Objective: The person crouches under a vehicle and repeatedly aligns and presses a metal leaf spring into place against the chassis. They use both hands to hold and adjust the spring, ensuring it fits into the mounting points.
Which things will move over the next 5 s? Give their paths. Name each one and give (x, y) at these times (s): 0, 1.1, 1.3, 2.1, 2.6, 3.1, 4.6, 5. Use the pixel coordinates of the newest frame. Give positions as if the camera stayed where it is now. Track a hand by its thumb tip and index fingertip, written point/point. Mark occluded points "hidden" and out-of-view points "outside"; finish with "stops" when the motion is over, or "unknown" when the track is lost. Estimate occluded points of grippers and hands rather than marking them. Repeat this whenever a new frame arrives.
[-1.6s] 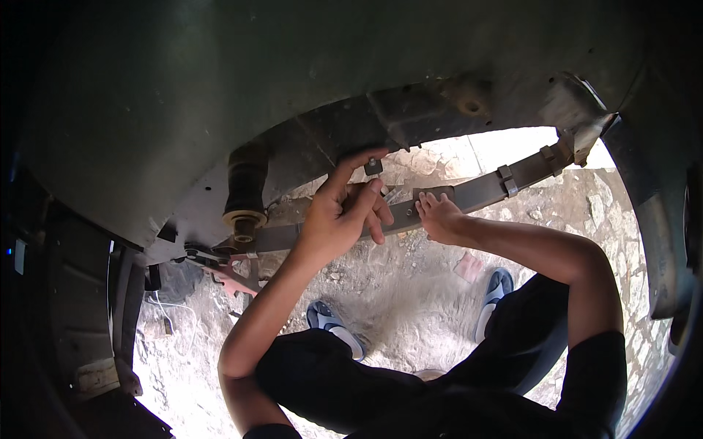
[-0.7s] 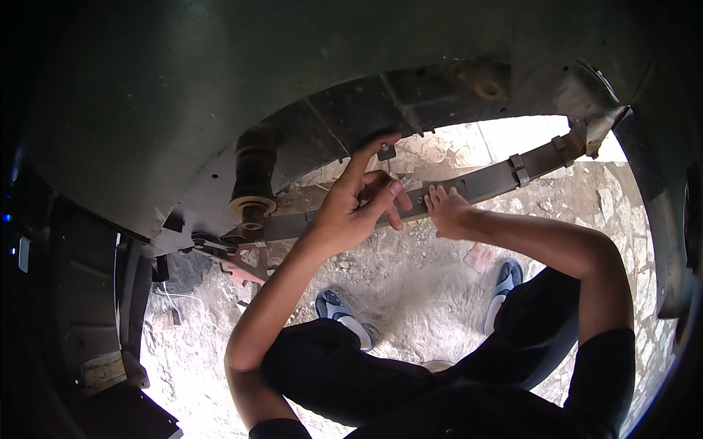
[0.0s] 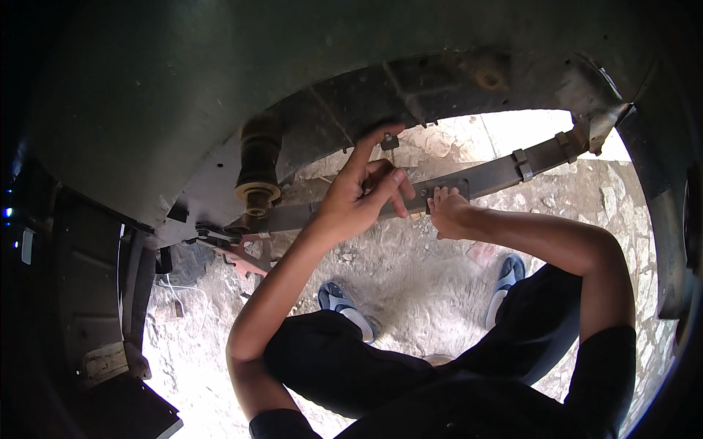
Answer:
small metal bolt: (388, 137) (375, 149) (387, 148) (379, 151) (375, 152) (369, 152) (369, 149) (367, 146)
left hand: (400, 174)/(396, 129) (383, 158)/(395, 139) (389, 156)/(401, 141) (390, 168)/(400, 141) (382, 164)/(386, 143) (376, 153)/(389, 146) (375, 155)/(387, 139) (371, 142)/(384, 133)
right hand: (440, 240)/(432, 198) (446, 245)/(437, 204) (446, 242)/(441, 207) (439, 241)/(430, 200) (436, 232)/(427, 194) (439, 235)/(432, 198) (443, 228)/(430, 195) (449, 215)/(432, 190)

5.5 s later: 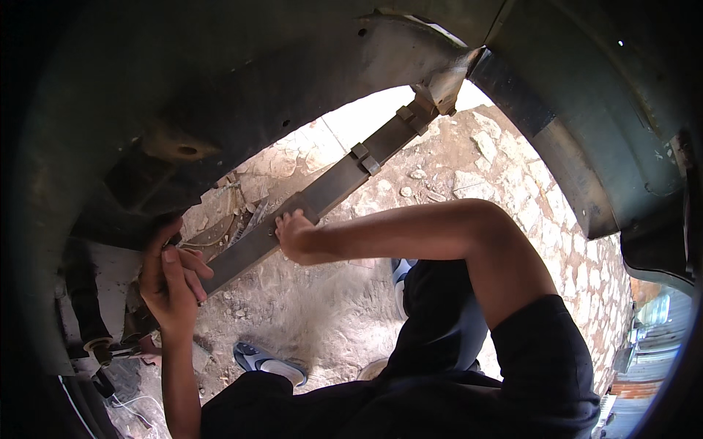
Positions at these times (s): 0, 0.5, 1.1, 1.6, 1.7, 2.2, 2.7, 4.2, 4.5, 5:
small metal bolt: (164, 229) (162, 225) (158, 221) (154, 226) (154, 225) (153, 225) (158, 229) (174, 248) (183, 245) (176, 238)
left hand: (162, 245)/(175, 217) (161, 232)/(168, 203) (165, 238)/(169, 206) (164, 234)/(170, 202) (165, 232)/(169, 201) (164, 238)/(168, 204) (173, 241)/(170, 204) (174, 252)/(188, 232) (188, 251)/(194, 230) (173, 248)/(187, 222)
right hand: (303, 248)/(279, 225) (304, 246)/(276, 216) (302, 246)/(278, 221) (307, 248)/(299, 238) (305, 244)/(297, 235) (304, 248)/(285, 227) (302, 248)/(279, 222) (307, 260)/(280, 225) (309, 254)/(280, 221) (308, 246)/(281, 212)

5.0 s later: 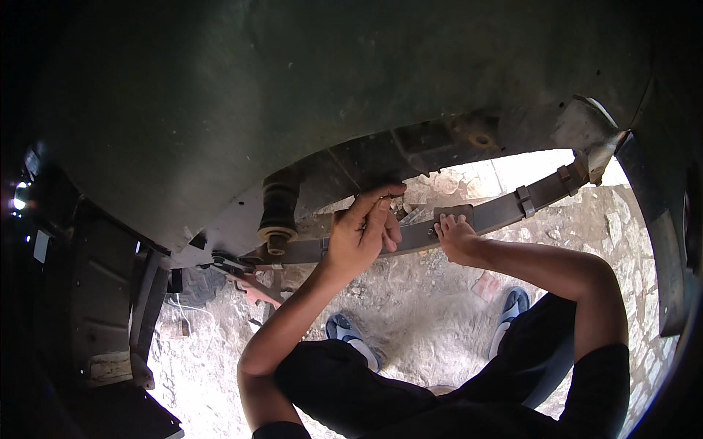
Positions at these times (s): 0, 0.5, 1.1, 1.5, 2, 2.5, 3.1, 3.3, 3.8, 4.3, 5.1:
small metal bolt: (386, 198) hidden hidden hidden (397, 210) (398, 209) (399, 201) (399, 203) (393, 196) stops
left hand: (382, 203)/(398, 190) (385, 211)/(392, 186) (389, 217)/(400, 193) (388, 211)/(404, 192) (396, 216)/(405, 192) (395, 213)/(407, 192) (397, 206)/(408, 188) (398, 210)/(409, 191) (395, 204)/(408, 188) stops
right hand: (450, 261)/(440, 224) (448, 260)/(438, 224) (448, 259)/(438, 224) (449, 254)/(438, 224) (450, 261)/(440, 223) (442, 269)/(437, 232) (445, 247)/(437, 220) (442, 265)/(437, 232) (444, 259)/(440, 230) (443, 265)/(440, 232) (446, 256)/(439, 224)

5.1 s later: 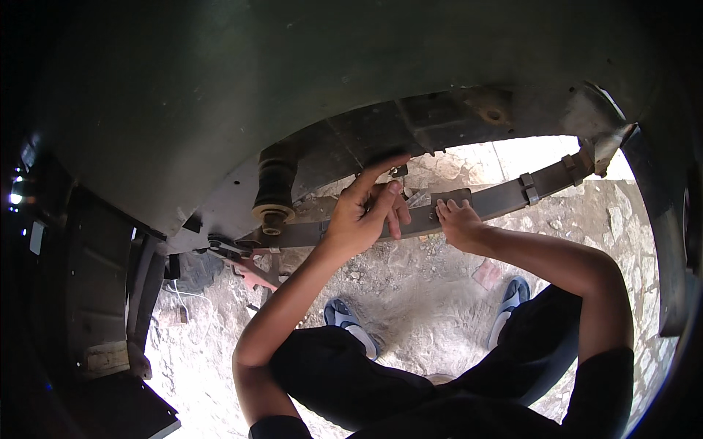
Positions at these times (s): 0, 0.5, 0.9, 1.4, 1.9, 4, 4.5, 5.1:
left hand: (395, 185)/(405, 159) (396, 183)/(405, 158) (389, 177)/(399, 157) (392, 178)/(402, 158) (379, 180)/(392, 163) (361, 183)/(385, 176) (382, 188)/(398, 185) (384, 184)/(405, 169)
right hand: (447, 240)/(440, 208) (448, 242)/(442, 216) (449, 244)/(443, 230) (446, 252)/(439, 225) (452, 253)/(447, 238) (449, 241)/(437, 215) (450, 240)/(437, 214) (448, 246)/(439, 223)

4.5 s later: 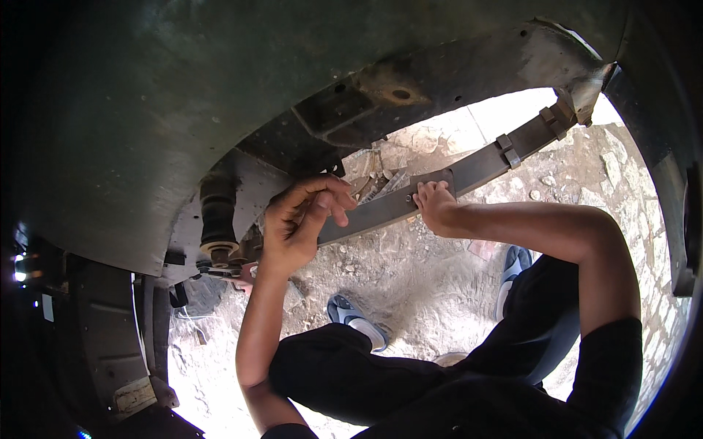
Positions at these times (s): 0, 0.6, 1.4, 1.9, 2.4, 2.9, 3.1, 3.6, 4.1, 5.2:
left hand: (325, 194)/(343, 186) (325, 190)/(349, 167) (324, 179)/(329, 158) (321, 182)/(319, 167) (324, 186)/(323, 172) (341, 198)/(342, 163) (359, 206)/(346, 152) (361, 205)/(345, 150) (335, 204)/(333, 165) (327, 192)/(320, 157)
right hand: (434, 219)/(417, 193) (433, 225)/(420, 203) (439, 214)/(428, 190) (433, 218)/(427, 199) (433, 215)/(428, 197) (430, 219)/(427, 202) (429, 216)/(424, 201) (429, 221)/(427, 205) (433, 220)/(428, 204) (435, 216)/(422, 205)

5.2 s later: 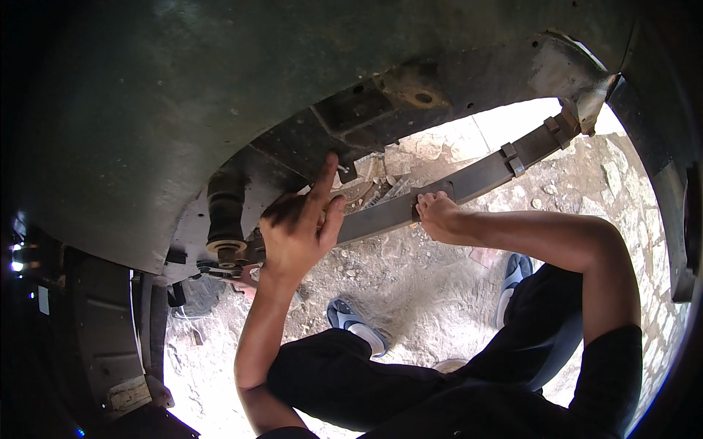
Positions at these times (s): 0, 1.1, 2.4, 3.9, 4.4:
left hand: (336, 194)/(331, 159) (339, 194)/(338, 161) (334, 201)/(321, 159) (328, 200)/(315, 161) (343, 199)/(335, 158)
right hand: (438, 223)/(426, 211) (440, 221)/(432, 200) (432, 236)/(428, 222) (431, 223)/(428, 213) (431, 231)/(422, 221)

